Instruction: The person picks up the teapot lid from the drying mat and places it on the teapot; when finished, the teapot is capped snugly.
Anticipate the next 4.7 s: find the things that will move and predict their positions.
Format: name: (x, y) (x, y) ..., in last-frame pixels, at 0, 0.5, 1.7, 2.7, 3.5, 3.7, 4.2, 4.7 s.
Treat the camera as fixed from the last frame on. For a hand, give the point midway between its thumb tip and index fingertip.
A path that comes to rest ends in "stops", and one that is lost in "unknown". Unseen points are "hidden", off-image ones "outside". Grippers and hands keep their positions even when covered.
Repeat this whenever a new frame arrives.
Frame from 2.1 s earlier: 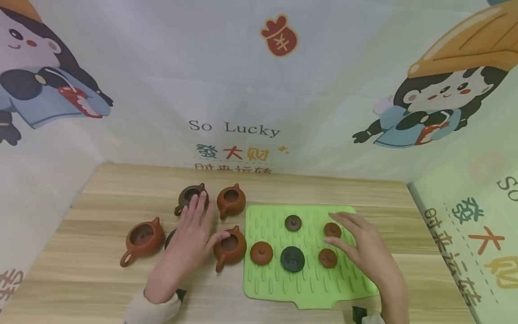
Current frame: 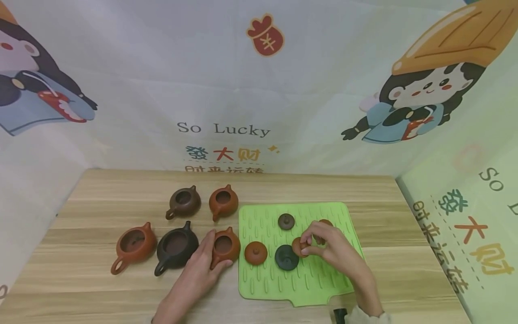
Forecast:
small red clay teapot lid: (301, 247) (285, 249) (246, 245) (225, 242) (224, 242) (224, 242) (223, 246) (223, 246)
left hand: (220, 238) (221, 238) (221, 238) (221, 239) (220, 239) (220, 239) (220, 239) (217, 195)
right hand: (291, 243) (277, 244) (239, 240) (220, 238) (219, 238) (219, 238) (237, 231) (317, 224)

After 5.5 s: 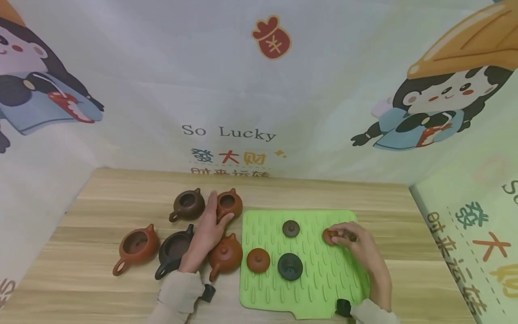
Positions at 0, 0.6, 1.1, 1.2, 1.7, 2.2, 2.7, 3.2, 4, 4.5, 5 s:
small red clay teapot lid: (330, 236) (326, 232) (304, 225) (301, 224) (277, 220) (253, 213) (234, 206) (227, 202) stops
right hand: (319, 230) (315, 226) (296, 219) (293, 218) (270, 214) (247, 207) (231, 198) (223, 195) (236, 201) (281, 256) (283, 259)

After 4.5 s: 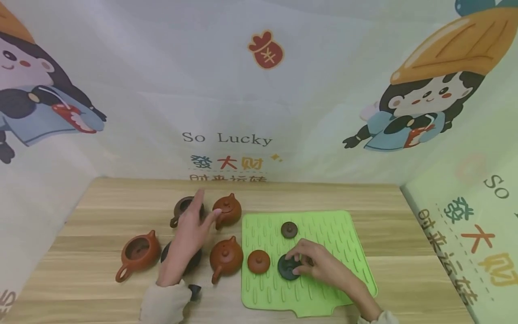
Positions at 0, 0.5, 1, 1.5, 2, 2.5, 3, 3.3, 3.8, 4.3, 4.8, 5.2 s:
black teapot lid: (290, 266) (291, 266) (290, 266) (291, 267) (283, 261) (265, 255) (249, 250) (240, 249) (220, 249) (205, 248) (183, 249) (181, 249)
left hand: (208, 197) (175, 233) (177, 241) (178, 244) stops
right hand: (280, 257) (282, 259) (282, 260) (282, 260) (275, 256) (259, 248) (243, 244) (235, 243) (217, 243) (203, 241) (183, 242) (179, 241)

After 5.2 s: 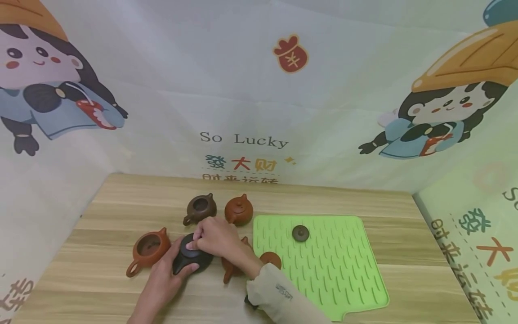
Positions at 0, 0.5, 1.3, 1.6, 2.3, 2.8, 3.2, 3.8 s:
dark brown teapot lid: (300, 233) (300, 233) (301, 234) (301, 233) (300, 233) (300, 234) (299, 234) (272, 234)
left hand: (192, 243) (191, 243) (191, 240) (191, 211) (195, 199) (199, 200) stops
right hand: (191, 238) (190, 241) (289, 228) (293, 228) (291, 227) (291, 228) (290, 228) (265, 228)

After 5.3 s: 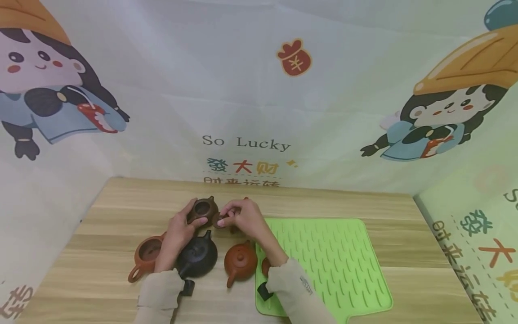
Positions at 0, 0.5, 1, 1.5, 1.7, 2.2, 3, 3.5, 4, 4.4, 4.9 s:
dark brown teapot lid: (222, 219) (207, 208) stops
large red clay teapot lid: (266, 267) hidden hidden hidden hidden hidden (272, 267) (272, 267) (272, 268) (272, 268) (251, 250)
left hand: (200, 204) (199, 204) (200, 203) (199, 204) (199, 204) (200, 204) (178, 202) (140, 244) (150, 244) stops
right hand: (216, 215) (204, 202) (200, 198) (201, 201) (201, 202) (203, 200) (265, 259) (264, 259) (265, 260) (264, 258) (245, 241)

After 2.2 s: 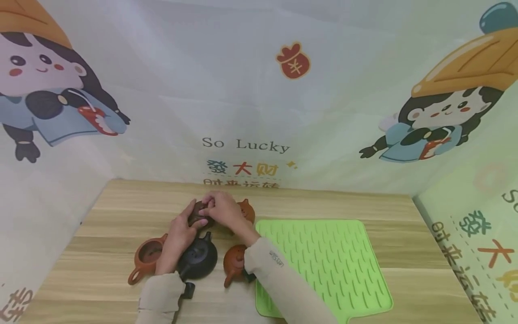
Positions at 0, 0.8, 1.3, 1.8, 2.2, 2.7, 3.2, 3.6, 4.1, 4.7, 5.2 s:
large red clay teapot lid: hidden (273, 269) (274, 269) (273, 270) (274, 270) (252, 252) (222, 247) (209, 247) (181, 250) (151, 249) (147, 251)
left hand: (200, 206) (177, 204) (140, 246) (149, 246) stops
right hand: (203, 202) (265, 261) (264, 261) (265, 262) (264, 260) (245, 243) (217, 238) (203, 239) (179, 240) (152, 237) (147, 239)

